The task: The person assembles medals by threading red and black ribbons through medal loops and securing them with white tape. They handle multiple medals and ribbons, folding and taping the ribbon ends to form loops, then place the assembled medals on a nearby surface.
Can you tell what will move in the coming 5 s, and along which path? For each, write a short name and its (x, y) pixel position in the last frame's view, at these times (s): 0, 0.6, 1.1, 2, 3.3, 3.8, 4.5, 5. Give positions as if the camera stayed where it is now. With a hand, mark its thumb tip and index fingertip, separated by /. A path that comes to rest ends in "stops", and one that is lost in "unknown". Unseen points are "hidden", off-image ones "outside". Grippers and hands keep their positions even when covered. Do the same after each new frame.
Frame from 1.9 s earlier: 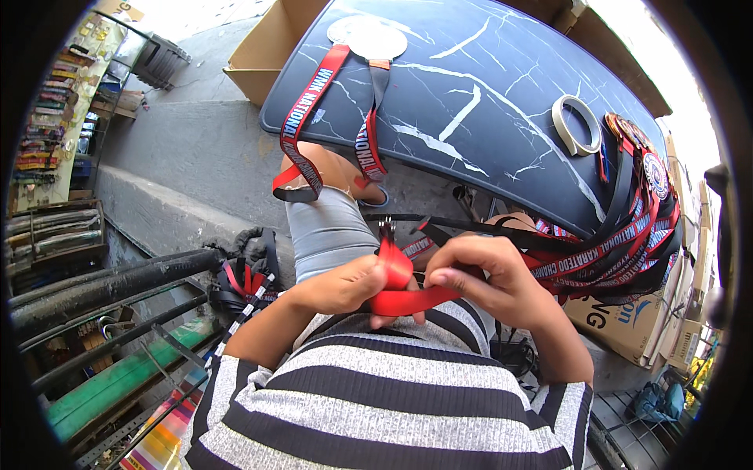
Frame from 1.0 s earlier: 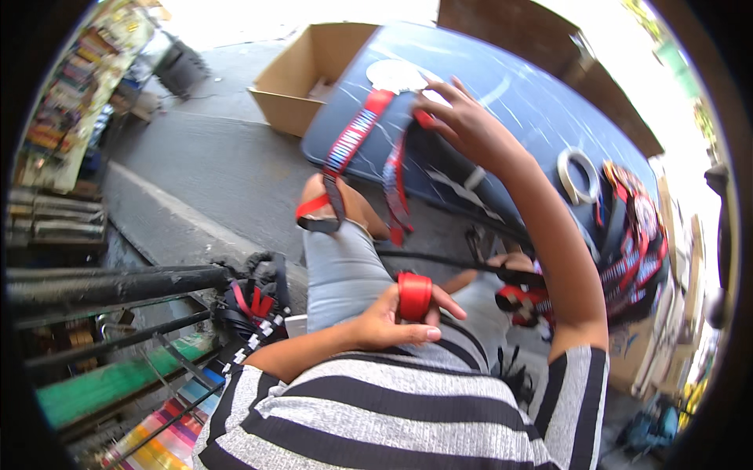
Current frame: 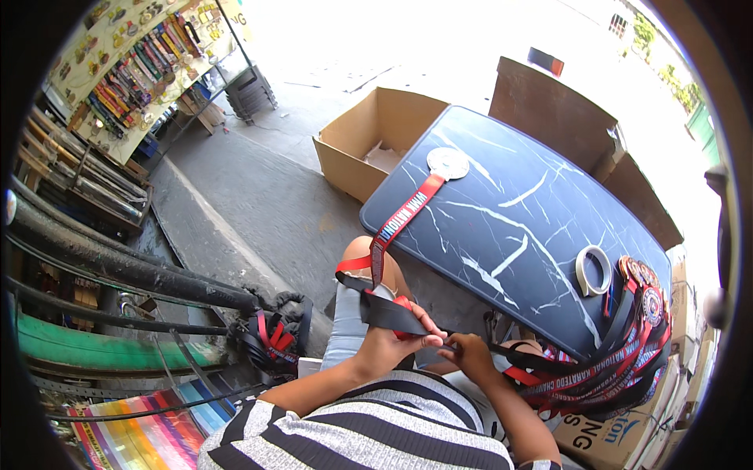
bunch of medals with red and black ribbons: (400, 320) (400, 316) (426, 341) (429, 362) (431, 356) (415, 331) (415, 331) (441, 376)
silver medal with red and black ribbon: (398, 315) (428, 317) (446, 377) hidden hidden hidden hidden hidden
silver medal with red and black ribbon: (407, 211) (407, 211) (407, 211) (403, 225) (452, 347) (439, 327) (454, 339) hidden
left hand: (437, 341)/(430, 325) (435, 329)/(434, 324) (415, 368)/(441, 364) (415, 330)/(462, 378) (437, 374)/(464, 360) (450, 350)/(459, 349) (442, 361)/(444, 352) (391, 329)/(448, 392)
right hand: (442, 354)/(451, 347) (435, 353)/(429, 353) (453, 378)/(447, 371) (437, 203)/(433, 194) (441, 376)/(450, 360) (458, 378)/(452, 370) (461, 356)/(461, 340) (445, 400)/(434, 370)

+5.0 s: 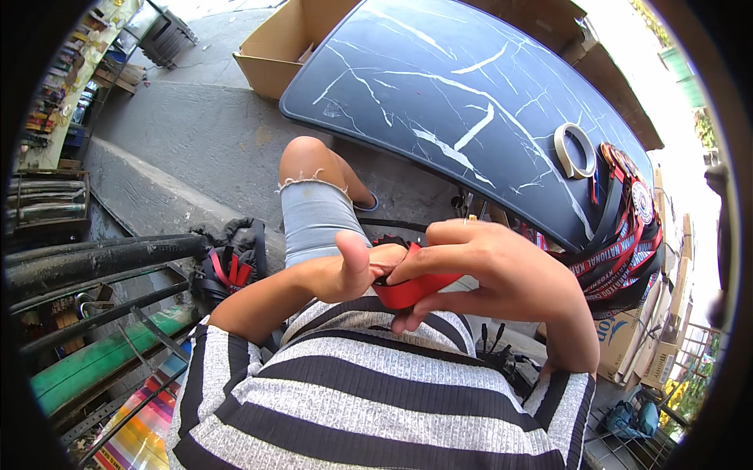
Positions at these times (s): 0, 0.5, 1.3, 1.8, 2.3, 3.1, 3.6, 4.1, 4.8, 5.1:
bunch of medals with red and black ribbons: (412, 286) (431, 282) (413, 272) (422, 245) (451, 240) (455, 214) (458, 202) (362, 172) (277, 172) (255, 233)
left hand: (327, 233)/(425, 301) (405, 289)/(422, 321) (418, 330)/(391, 292) (423, 268)/(421, 225) (448, 267)/(452, 225) (419, 236)/(441, 195) (453, 225)/(458, 197) (435, 71)/(411, 44) (89, 196)/(153, 173) (103, 383)/(51, 270)
right hand: (422, 317)/(400, 278) (449, 307)/(426, 256) (433, 287)/(431, 237) (442, 272)/(450, 213) (445, 271)/(470, 202) (476, 242)/(487, 195) (474, 228)/(510, 191) (397, 236)/(398, 220) (367, 213)/(364, 181) (370, 230)/(374, 193)

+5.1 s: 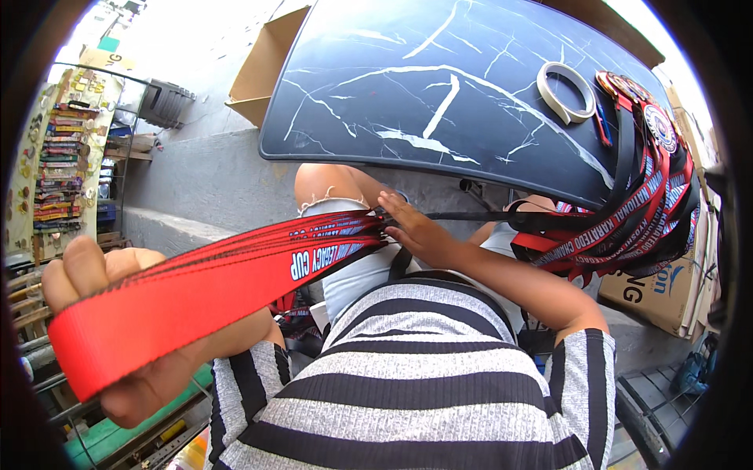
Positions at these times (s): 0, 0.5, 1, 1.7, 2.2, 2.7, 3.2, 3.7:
bunch of medals with red and black ribbons: (253, 273) (281, 325) (250, 305) (267, 312) (271, 299) (257, 309) stops
left hand: (117, 379)/(94, 333) (130, 434)/(132, 423) (125, 442)/(99, 373) (126, 431)/(131, 409) (107, 396)/(127, 399) (126, 429)/(118, 392) (139, 450)/(118, 388) (144, 460)/(127, 394)
right hand: (388, 234)/(383, 198) (381, 271)/(362, 224) (389, 247)/(363, 225) (388, 250)/(350, 226) (389, 222)/(370, 208) (393, 258)/(370, 228) (391, 234)/(353, 207) (399, 245)/(371, 220)

